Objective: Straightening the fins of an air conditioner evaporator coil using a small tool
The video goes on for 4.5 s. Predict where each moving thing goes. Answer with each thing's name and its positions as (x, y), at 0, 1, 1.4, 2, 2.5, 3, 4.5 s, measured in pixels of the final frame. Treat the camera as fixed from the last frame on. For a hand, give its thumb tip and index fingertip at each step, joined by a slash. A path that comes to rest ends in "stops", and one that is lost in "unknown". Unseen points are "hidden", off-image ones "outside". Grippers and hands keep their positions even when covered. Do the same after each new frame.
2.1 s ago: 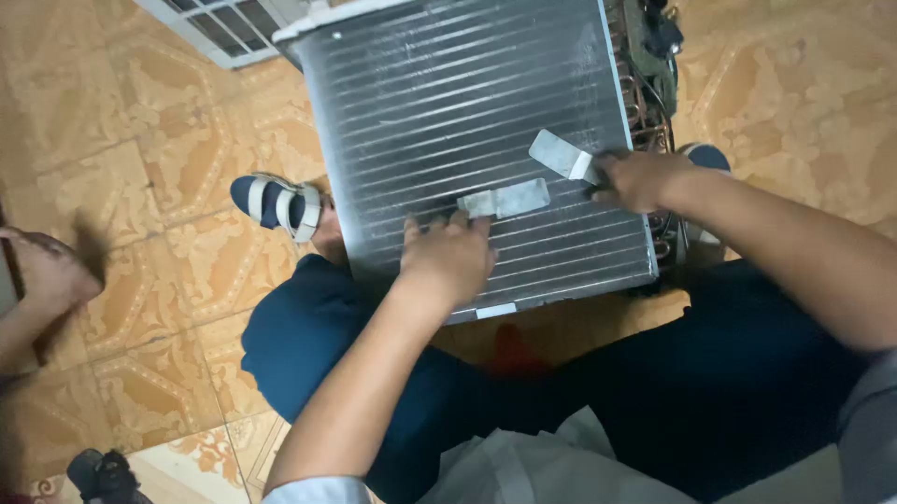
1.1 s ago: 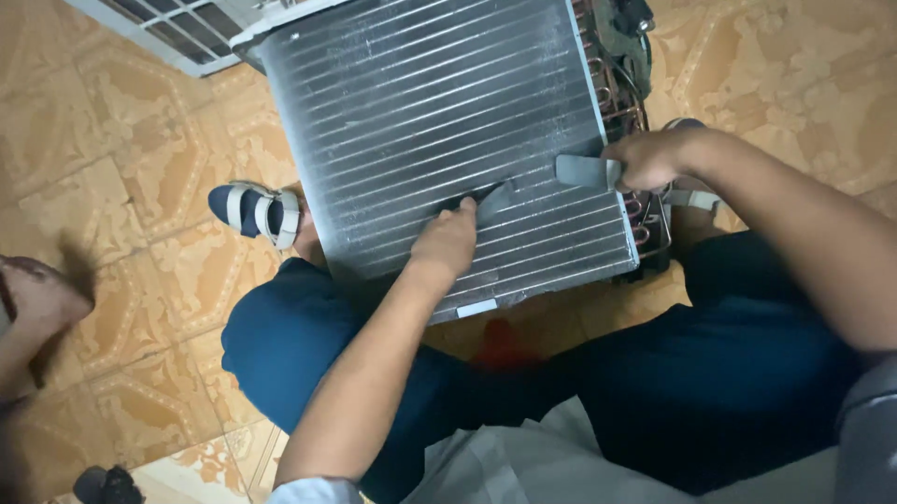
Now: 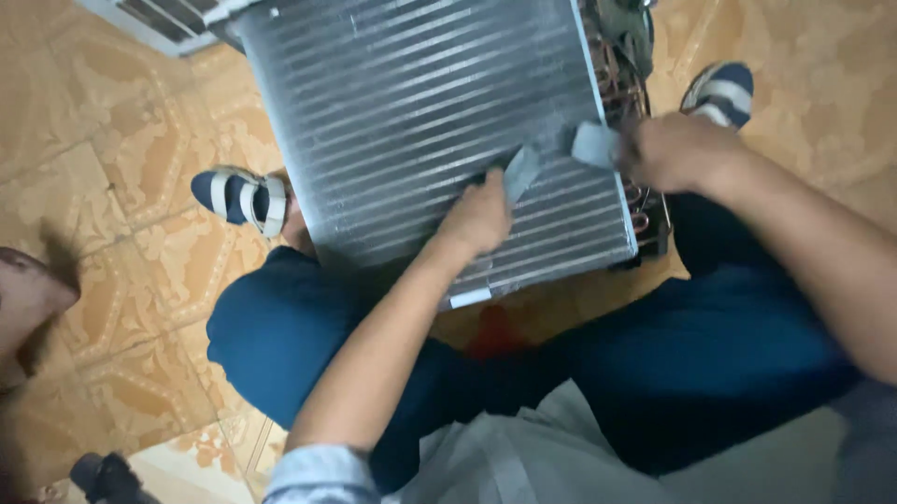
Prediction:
flat metal fin tool: (512, 185) (527, 177) (526, 176) (527, 178) (527, 174) (468, 191) (523, 168)
bent flat metal fin tool: (611, 148) (599, 159) (600, 161) (598, 164) (595, 159) (597, 132) (578, 140)
left hand: (501, 206)/(497, 193) (517, 196)/(516, 173) (520, 191)/(515, 173) (515, 196)/(512, 168) (519, 191)/(516, 174) (439, 203)/(458, 182) (493, 199)/(512, 148)
right hand: (621, 158)/(636, 152) (588, 154)/(607, 157) (591, 158)/(606, 147) (600, 167)/(607, 159) (592, 166)/(601, 149) (591, 135)/(612, 128) (584, 143)/(606, 136)

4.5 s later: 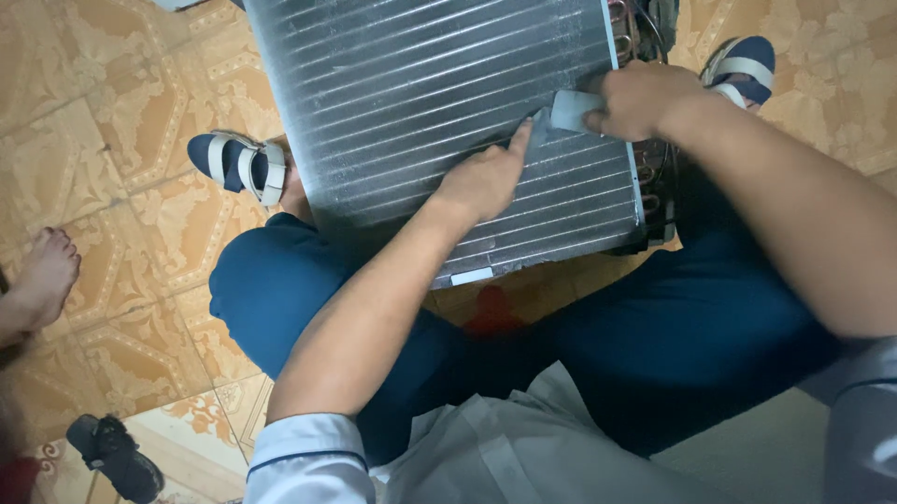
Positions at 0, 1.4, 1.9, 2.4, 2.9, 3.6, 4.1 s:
flat metal fin tool: (531, 143) (496, 153) (470, 179) (470, 179) (470, 179) (484, 162) (478, 155)
bent flat metal fin tool: (590, 115) (590, 108) (591, 102) (590, 100) (595, 102) (603, 98) (604, 105)
left hand: (499, 173)/(521, 121) (475, 191)/(501, 163) (460, 271)/(439, 216) (55, 245)/(59, 229) (279, 300)/(303, 285) (470, 199)/(464, 172) (467, 192)/(465, 171)
right hand: (597, 118)/(620, 111) (584, 114)/(626, 117) (597, 105)/(606, 84) (604, 106)/(629, 107) (604, 103)/(631, 108) (613, 105)/(644, 100) (615, 108)/(638, 112)

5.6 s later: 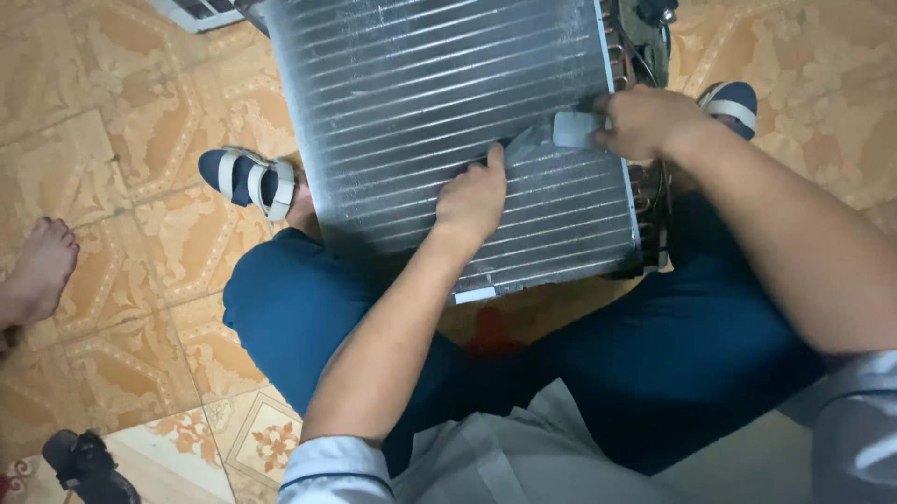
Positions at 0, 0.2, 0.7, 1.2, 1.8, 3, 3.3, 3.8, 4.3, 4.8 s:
flat metal fin tool: (510, 153) (510, 156) (516, 167) (516, 165) (520, 167) (526, 172) (524, 170) (522, 175) (492, 194) (492, 194)
bent flat metal fin tool: (593, 132) (593, 129) (585, 139) (587, 136) (587, 142) (585, 144) (584, 142) (586, 98) (549, 96) (549, 96)
left hand: (485, 195)/(490, 152) (488, 189)/(494, 171) (508, 192)/(499, 165) (507, 193)/(500, 165) (509, 191)/(504, 164) (520, 192)/(510, 174) (518, 194)/(509, 177) (515, 188)/(505, 162) (271, 285)/(290, 265) (254, 287)/(279, 265)
right hand: (601, 136)/(605, 119) (605, 135)/(603, 113) (590, 143)/(602, 129) (580, 159)/(604, 141) (581, 160)/(608, 145) (588, 156)/(621, 152) (586, 151)/(621, 155) (584, 135)/(602, 90) unknown

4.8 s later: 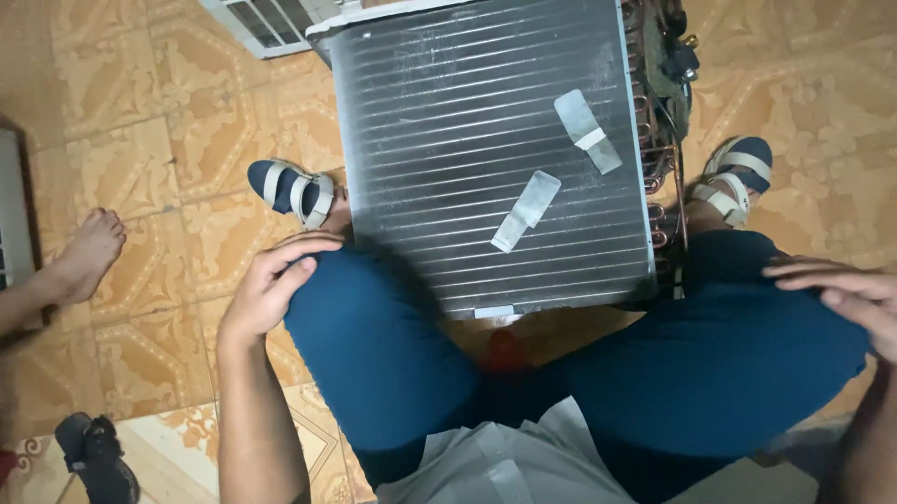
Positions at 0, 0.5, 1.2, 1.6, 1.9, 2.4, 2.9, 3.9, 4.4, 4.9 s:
flat metal fin tool: (527, 211) (527, 211) (529, 203) (526, 209) (513, 223) (521, 211) (527, 221) (536, 194) (539, 198) (521, 210)
bent flat metal fin tool: (587, 133) (587, 133) (587, 133) (589, 129) (607, 140) (632, 168) (638, 175) (641, 199) (646, 184) (625, 148)
left hand: (313, 265)/(337, 249) (275, 277)/(299, 251) (522, 232)/(507, 236) (503, 232)/(494, 231) (500, 247)/(503, 247) (498, 254)/(495, 242) (498, 250)/(498, 242) (513, 220)/(513, 198) (514, 220)/(519, 201) (483, 228)/(490, 193)
right hand: (823, 287)/(779, 286) (848, 312)/(803, 293) (613, 179)/(668, 185) (609, 173)/(630, 153) (641, 170)/(673, 159) (673, 185)/(691, 169) (681, 189)/(688, 172) (691, 210)/(696, 203) (687, 194)/(690, 179) (671, 164)/(663, 136)

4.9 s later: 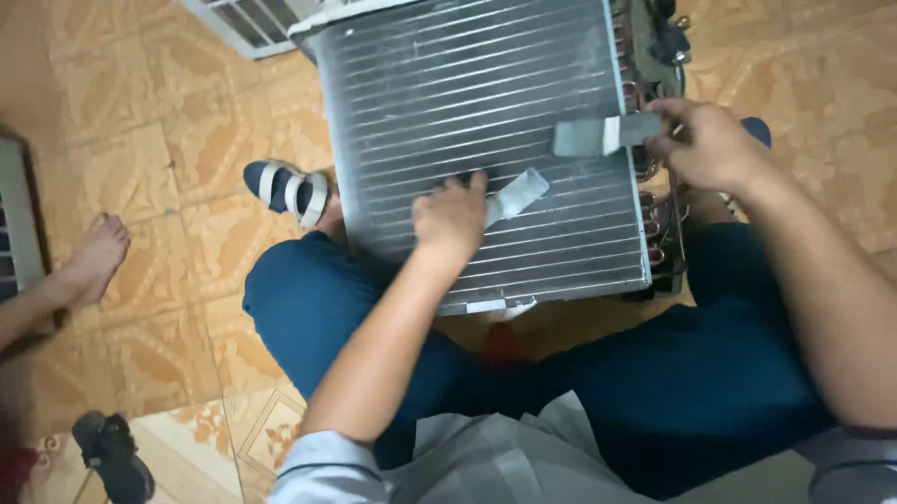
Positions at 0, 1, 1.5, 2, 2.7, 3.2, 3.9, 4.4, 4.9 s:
bent flat metal fin tool: (608, 134) (565, 164) stops
right hand: (655, 149)/(646, 121) (376, 443)/(364, 433) (378, 457)/(338, 424) (370, 460)/(348, 417) (501, 302)/(505, 273) (560, 268)/(562, 246) (521, 338)/(515, 313) (516, 338)/(504, 299) (517, 340)/(519, 320)

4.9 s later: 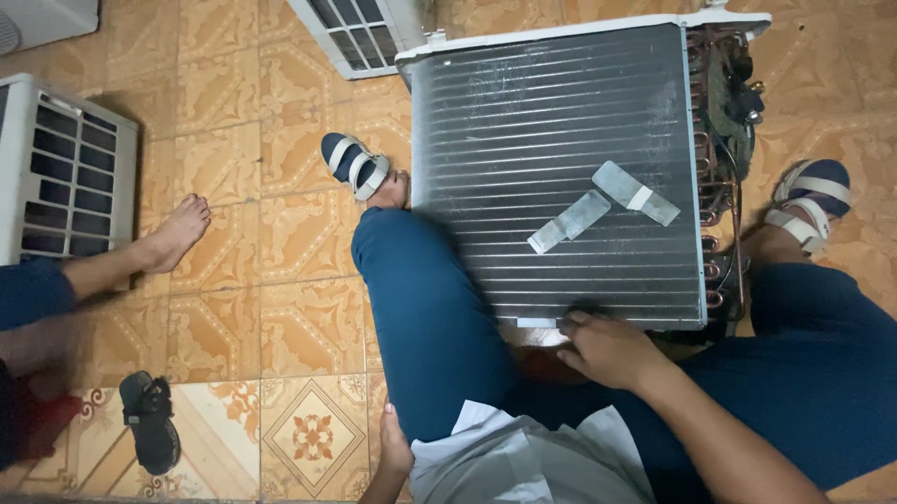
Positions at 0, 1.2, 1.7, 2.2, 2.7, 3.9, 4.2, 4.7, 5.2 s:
left hand: (387, 405)/(405, 383) (385, 411)/(401, 390) (375, 434)/(361, 416) (406, 461)/(405, 472) (391, 435)/(408, 485) (386, 433)/(400, 426) (388, 420)/(395, 400) (399, 427)/(400, 400) (394, 417)/(397, 404)

